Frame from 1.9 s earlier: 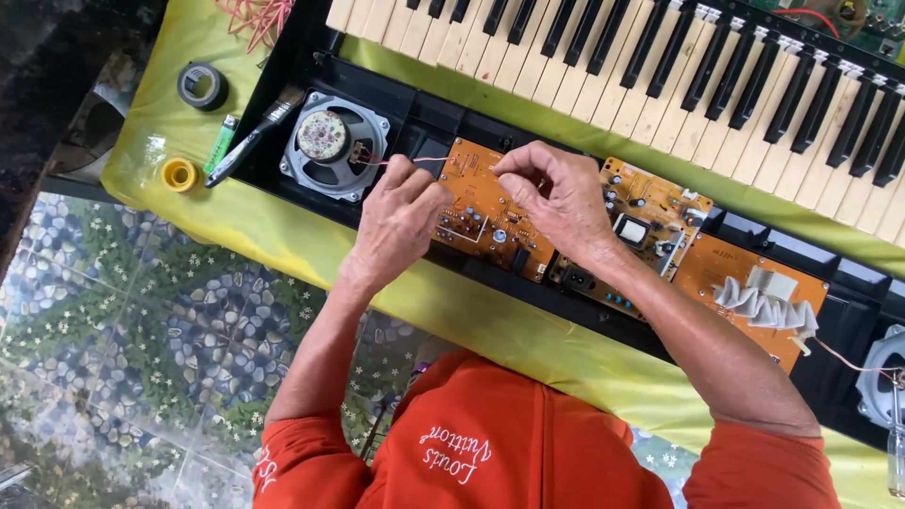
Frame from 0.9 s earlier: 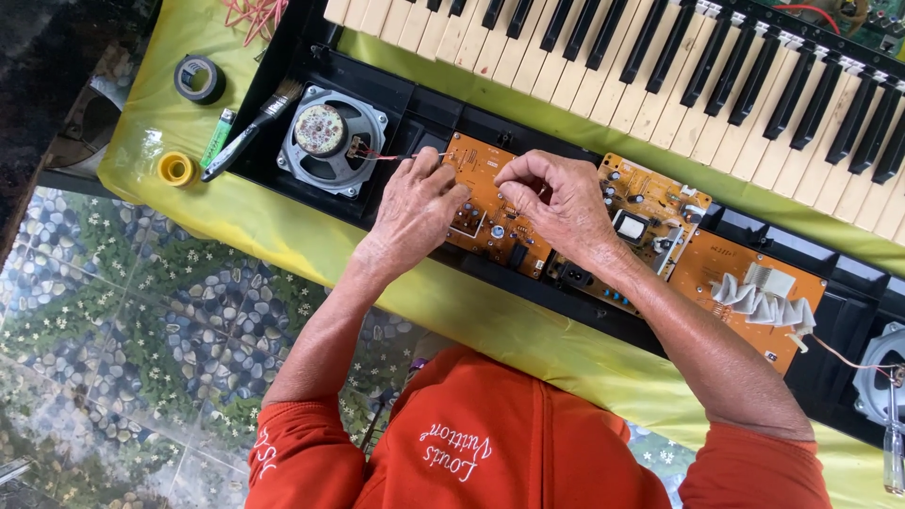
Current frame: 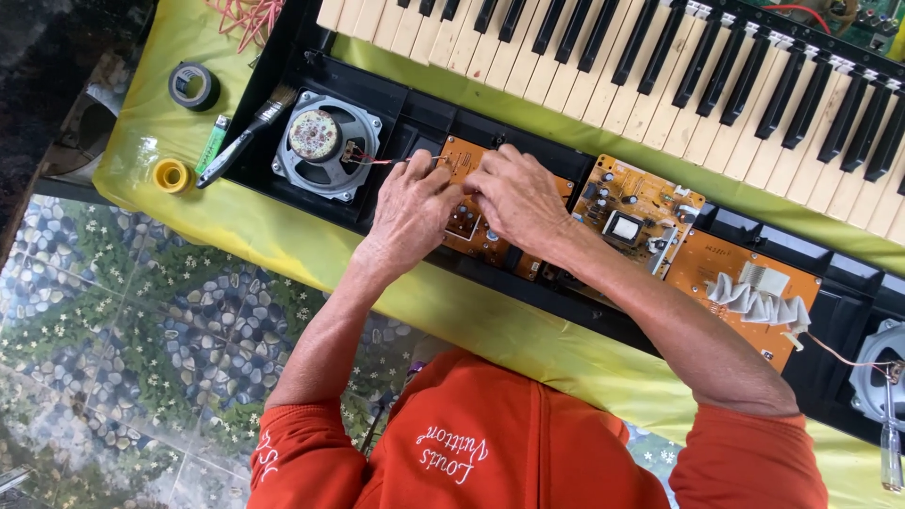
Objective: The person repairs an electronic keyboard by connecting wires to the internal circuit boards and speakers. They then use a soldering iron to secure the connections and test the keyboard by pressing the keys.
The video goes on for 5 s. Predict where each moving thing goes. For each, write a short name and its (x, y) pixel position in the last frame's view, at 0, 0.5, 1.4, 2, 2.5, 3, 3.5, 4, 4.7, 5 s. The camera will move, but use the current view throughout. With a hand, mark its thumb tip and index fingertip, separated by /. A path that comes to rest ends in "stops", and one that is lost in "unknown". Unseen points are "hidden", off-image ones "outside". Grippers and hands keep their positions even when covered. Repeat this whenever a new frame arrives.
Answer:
left hand: (455, 202)/(451, 205) (452, 195)/(451, 200) (449, 194)/(452, 200) (445, 190)/(455, 198) (440, 199)/(445, 208) (439, 204)/(444, 208) (437, 207)/(443, 206) (444, 202)/(445, 206) (445, 204)/(441, 205) (454, 205)/(452, 205)

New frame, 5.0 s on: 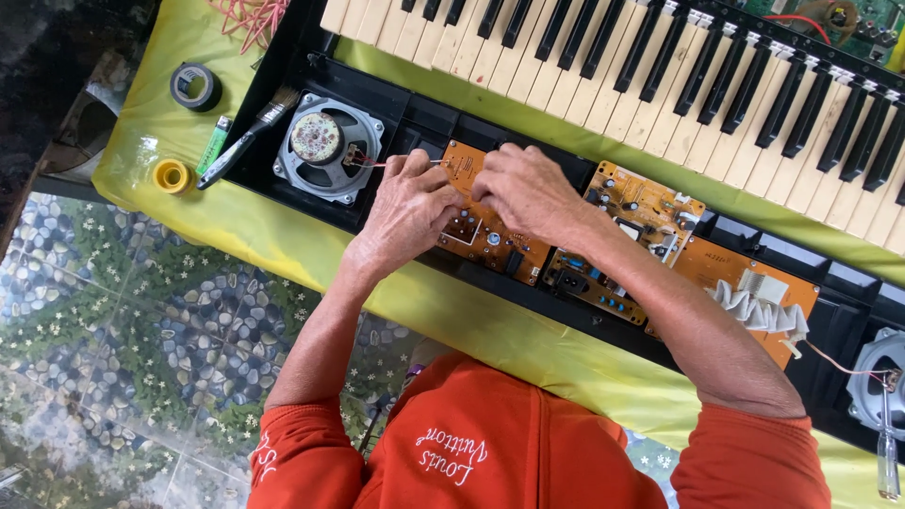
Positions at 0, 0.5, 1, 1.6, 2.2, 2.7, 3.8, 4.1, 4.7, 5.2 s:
left hand: (457, 210)/(455, 210) (458, 205)/(453, 204) (455, 210)/(450, 211) (439, 205)/(443, 210) (448, 203)/(440, 209) (452, 204)/(447, 207) (437, 210)/(447, 212) (434, 203)/(443, 208) (432, 211)/(439, 210) (430, 227)/(458, 208)
right hand: (480, 198)/(485, 200) (482, 207)/(489, 214) (486, 206)/(489, 219) (488, 210)/(489, 224) (481, 209)/(485, 219) (482, 208)/(483, 215) (467, 216)/(484, 217) (469, 219)/(484, 218) (470, 216)/(484, 217) (459, 215)/(468, 211)

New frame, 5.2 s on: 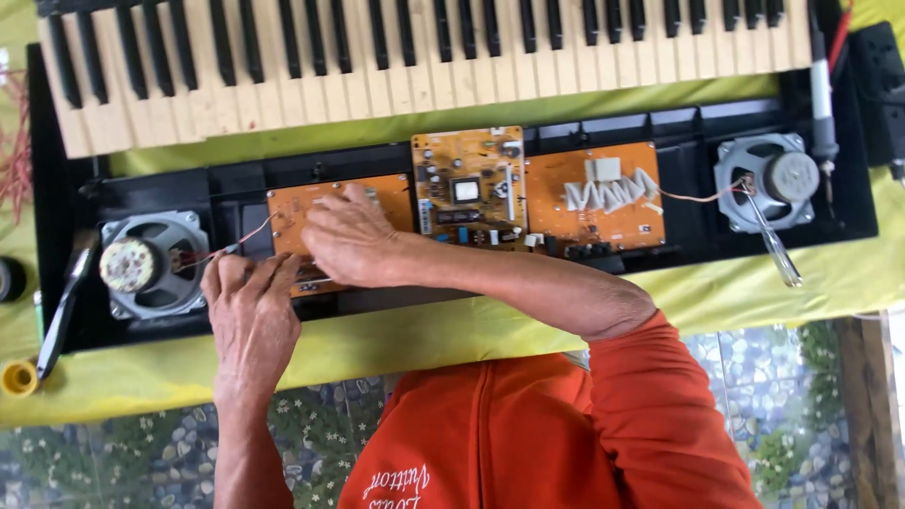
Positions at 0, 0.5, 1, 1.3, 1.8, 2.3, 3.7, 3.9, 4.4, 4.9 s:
clear-handled screwdriver: (771, 238) (771, 238) (771, 238) (771, 238) (771, 238) (773, 244) (829, 262) (898, 277) (850, 235) outside
left hand: (283, 291)/(299, 259) (281, 260)/(307, 235) (535, 281)/(527, 254) (537, 296)/(533, 262) (549, 298)/(537, 261) (541, 293)/(532, 260) stops
right hand: (320, 258)/(327, 248) (413, 228)/(403, 204) (692, 270)/(691, 261) (667, 272)/(677, 256) (738, 289)/(732, 284) (818, 271)/(814, 262) (900, 278)/(904, 272) outside outside outside

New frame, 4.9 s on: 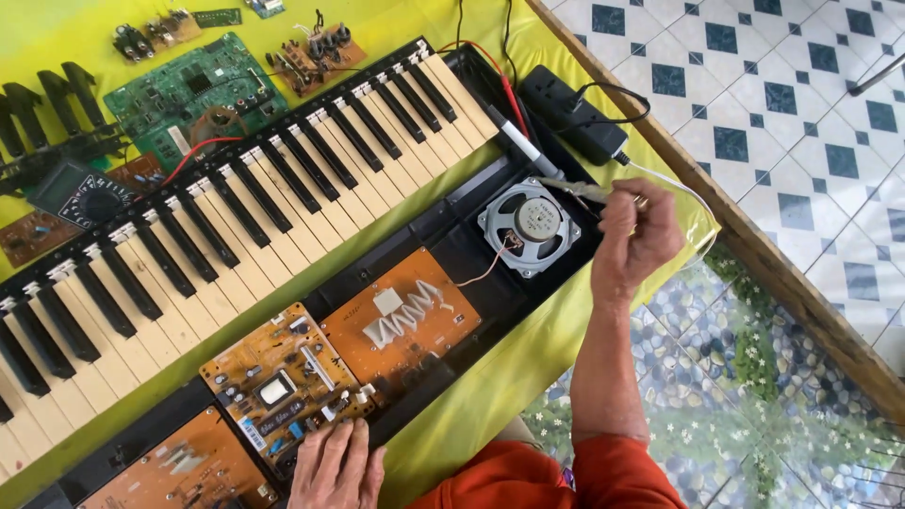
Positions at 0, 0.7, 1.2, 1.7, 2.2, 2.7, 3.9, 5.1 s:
clear-handled screwdriver: (591, 192) (536, 209) (517, 215) (494, 192) (484, 186) (521, 192) (490, 193) (522, 193)
left hand: (386, 450)/(365, 425) (384, 456)/(364, 425) (387, 452)/(362, 423) (386, 451)/(363, 423) (462, 256)/(459, 212) (514, 220)/(514, 202) (503, 201)/(497, 182) (517, 209)/(499, 201)
right hand: (629, 190)/(621, 184) (520, 204)/(525, 204) (502, 209)/(510, 207) (476, 208)/(476, 193) (486, 187)/(474, 174) (509, 182)/(515, 173) (487, 146)/(472, 157) (507, 180)/(532, 180)

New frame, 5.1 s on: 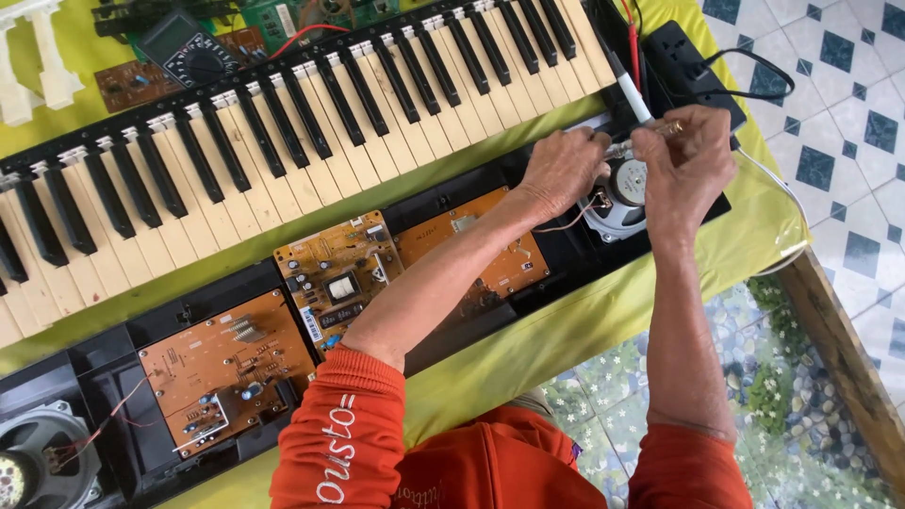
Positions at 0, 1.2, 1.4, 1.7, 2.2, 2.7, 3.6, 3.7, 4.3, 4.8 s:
clear-handled screwdriver: (651, 136) (640, 153) (643, 152) (616, 157) (626, 140) (634, 151) (636, 138) (633, 136) (654, 153) (634, 193)
left hand: (612, 166)/(595, 154) (610, 168)/(602, 155) (608, 169)/(600, 159) (608, 165)/(599, 159) (611, 163)/(615, 148) (610, 169)/(609, 146) (604, 161)/(603, 154) (609, 155)/(598, 151) (595, 163)/(605, 128) (477, 474)/(512, 368)
right hand: (636, 120)/(669, 123) (645, 133)/(657, 138) (626, 140)/(636, 148) (607, 155)/(611, 143) (627, 132)/(636, 134) (613, 141)/(637, 139) (613, 131)/(622, 136) (615, 124)/(625, 134) (629, 141)/(635, 148) (613, 186)/(624, 181)

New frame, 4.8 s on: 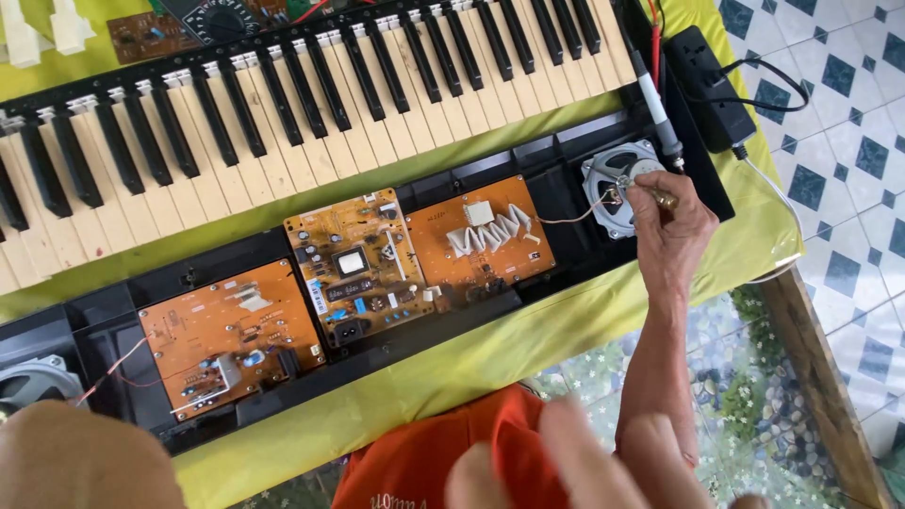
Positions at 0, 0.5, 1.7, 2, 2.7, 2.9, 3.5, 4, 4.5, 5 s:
clear-handled screwdriver: (649, 191) (633, 206) (619, 190) (668, 203) (657, 183) (630, 195) (663, 154) (650, 145) (651, 141) (639, 163)
left hand: (489, 448)/(534, 347) (414, 492)/(372, 367) (375, 351)/(365, 297) (424, 357)/(423, 305) (449, 329)/(448, 297) (447, 329)/(445, 295) (438, 333)/(432, 302) stops
right hand: (629, 183)/(640, 178) (619, 194)/(617, 189) (623, 190)/(623, 185) (692, 197)/(677, 200) (651, 167)/(649, 171) (613, 187)/(619, 183) (649, 142)/(648, 154) (639, 143)/(648, 140) (644, 135)/(654, 119) (659, 136)/(657, 147)

